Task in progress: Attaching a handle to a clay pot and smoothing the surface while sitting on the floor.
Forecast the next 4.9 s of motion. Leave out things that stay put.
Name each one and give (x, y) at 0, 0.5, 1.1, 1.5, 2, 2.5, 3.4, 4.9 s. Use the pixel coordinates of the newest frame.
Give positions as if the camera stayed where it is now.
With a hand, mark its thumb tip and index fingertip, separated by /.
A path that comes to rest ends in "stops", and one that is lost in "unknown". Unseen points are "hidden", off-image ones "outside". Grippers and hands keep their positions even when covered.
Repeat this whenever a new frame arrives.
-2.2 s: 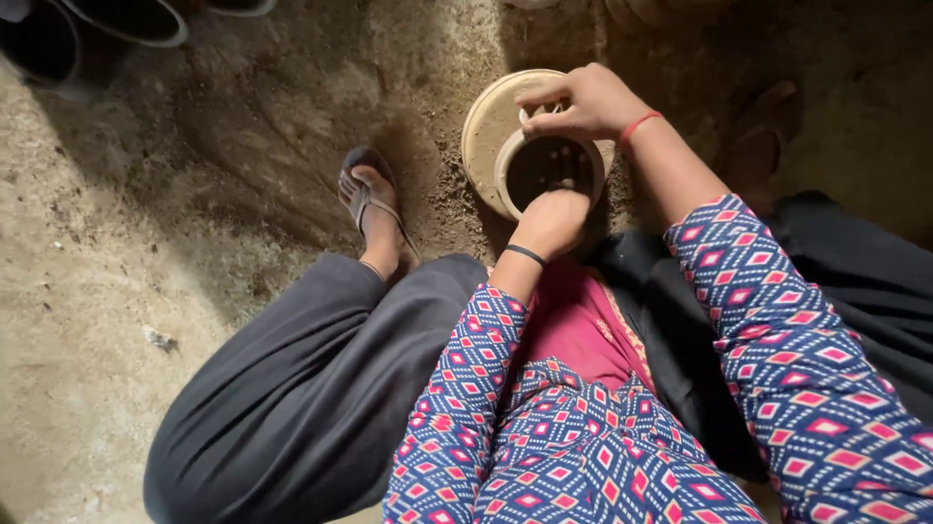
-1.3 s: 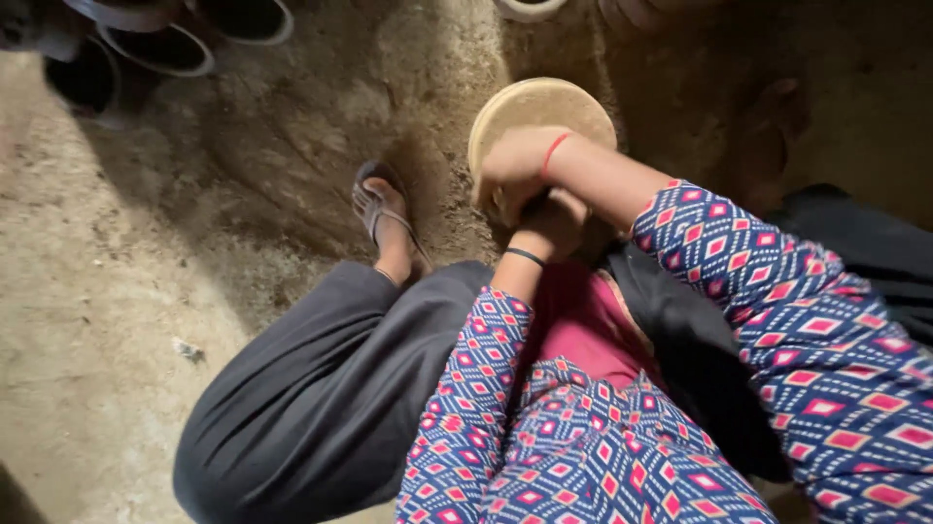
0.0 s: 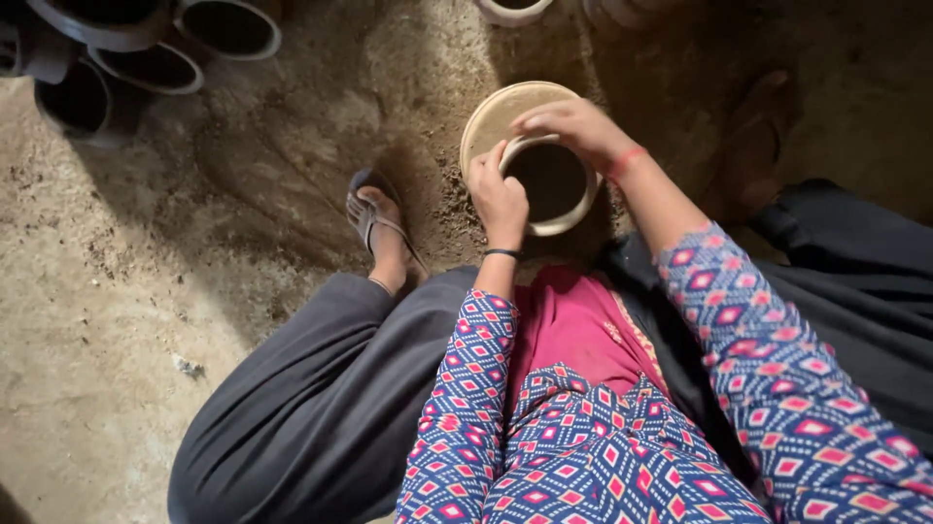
wide-mouthed clay pot: (548, 183) (551, 172) (404, 41) outside outside outside outside outside
metal ring scraping tool: (610, 148) (583, 131) (837, 192) (846, 240) (854, 279) (898, 250) (917, 247) hidden
left hand: (504, 179)/(501, 142) (514, 177)/(486, 157) (434, 69)/(445, 60) outside outside outside outside outside
right hand: (534, 123)/(518, 127) (575, 148)/(570, 102) (796, 208)/(804, 150) unknown

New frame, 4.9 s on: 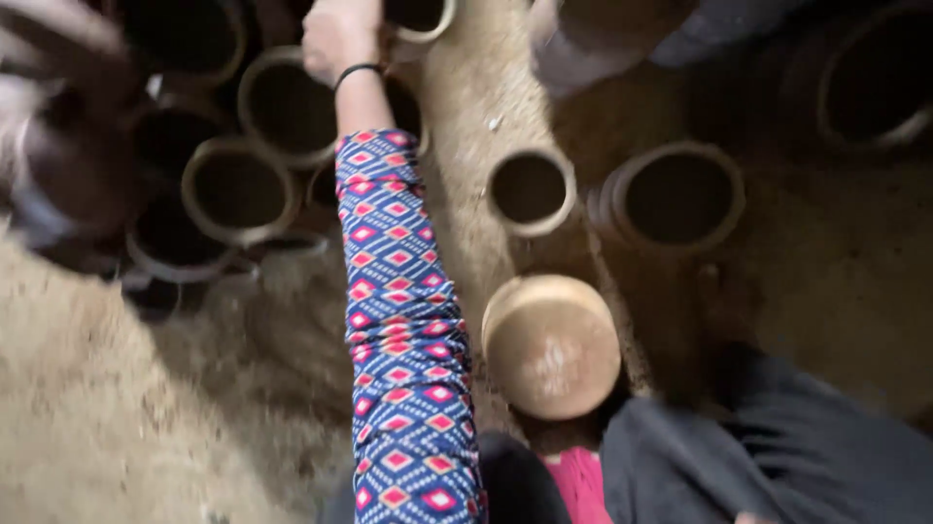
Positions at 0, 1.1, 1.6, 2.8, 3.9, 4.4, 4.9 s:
reddish clay pot with seam: (529, 191) (534, 110) (516, 337) outside outside outside outside
metal ring scraping tool: hidden hidden outside outside (651, 485) outside outside
left hand: outside/(341, 12) (541, 179)/(531, 160) (444, 288)/(464, 311) (521, 511)/(602, 483) outside (516, 502)/(563, 461) outside/(620, 522)
right hand: (679, 236)/(667, 220) (617, 398)/(613, 390) outside/(856, 518) outside (670, 512)/(635, 457) outside outside

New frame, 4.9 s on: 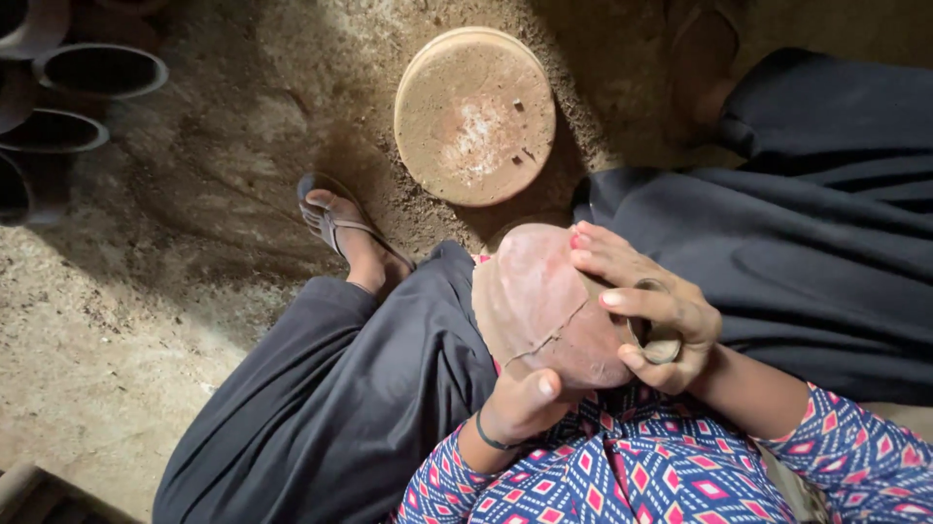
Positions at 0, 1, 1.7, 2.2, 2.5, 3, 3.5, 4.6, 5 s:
reddish clay pot with seam: (554, 309) (558, 307) (561, 325) (555, 312) (532, 283) (551, 313) (562, 329) (565, 318) (617, 344)
metal ring scraping tool: (653, 326) (650, 306) (645, 321) (587, 228) (633, 285) (647, 355) (661, 344) (667, 382) (607, 216)
left hand: (547, 379)/(575, 279) (477, 312)/(519, 245) (626, 425)/(632, 327) (585, 404)/(593, 300) (442, 315)/(490, 256) (499, 364)/(545, 264) (603, 434)/(570, 276) (453, 325)/(535, 275) (624, 452)/(638, 402)
right hand: (624, 345)/(608, 293) (631, 305)/(595, 228) (633, 342)/(593, 271) (575, 249)/(542, 215) (614, 299)/(599, 216) (643, 393)/(609, 311) (674, 380)/(619, 302) (657, 427)/(639, 312) (625, 216)/(583, 207)

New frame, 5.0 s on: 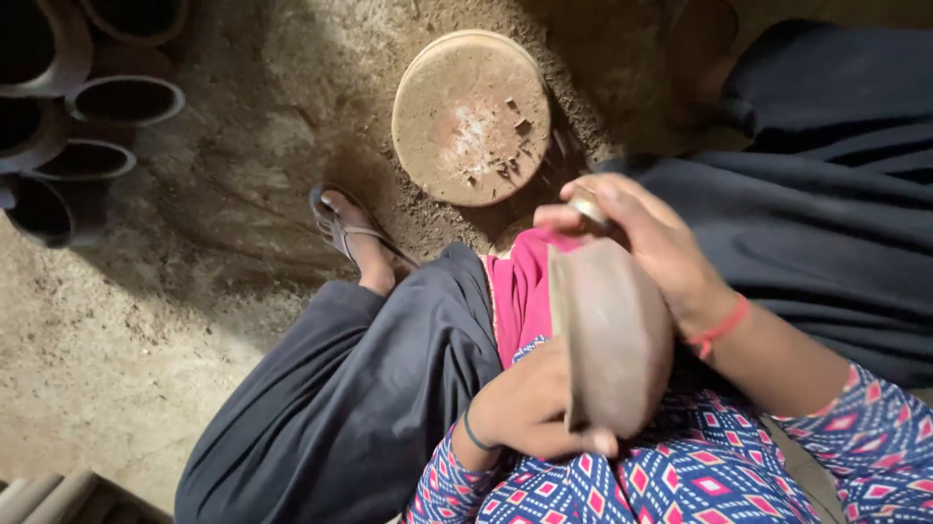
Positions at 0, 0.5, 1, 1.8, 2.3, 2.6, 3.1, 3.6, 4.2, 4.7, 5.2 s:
reddish clay pot with seam: (606, 338) (554, 278) (548, 293) (555, 295) (548, 288) (554, 282) (558, 282) (539, 292) (559, 291) (550, 284) (550, 290)
metal ring scraping tool: (590, 210) (625, 269) (538, 319) (549, 326) (557, 315) (563, 320) (595, 332) (754, 303) (581, 200) (623, 316) (548, 331)
left hand: (618, 446)/(634, 396) (547, 305)/(573, 299) (499, 293)/(561, 262) (507, 295)/(566, 261) (543, 395)/(568, 275) (590, 366)/(576, 285) (573, 361)/(568, 276) (512, 360)/(523, 261) (580, 382)/(573, 328) (546, 330)/(575, 303) (500, 310)/(578, 284)
right hand: (605, 209)/(568, 202) (665, 338)/(609, 206) (522, 349)/(511, 270) (518, 349)/(523, 269) (541, 342)/(528, 268) (566, 350)/(531, 276) (573, 349)/(571, 264) (670, 321)/(682, 244) (585, 210)/(559, 193) (582, 354)/(602, 252) (527, 353)/(521, 274)

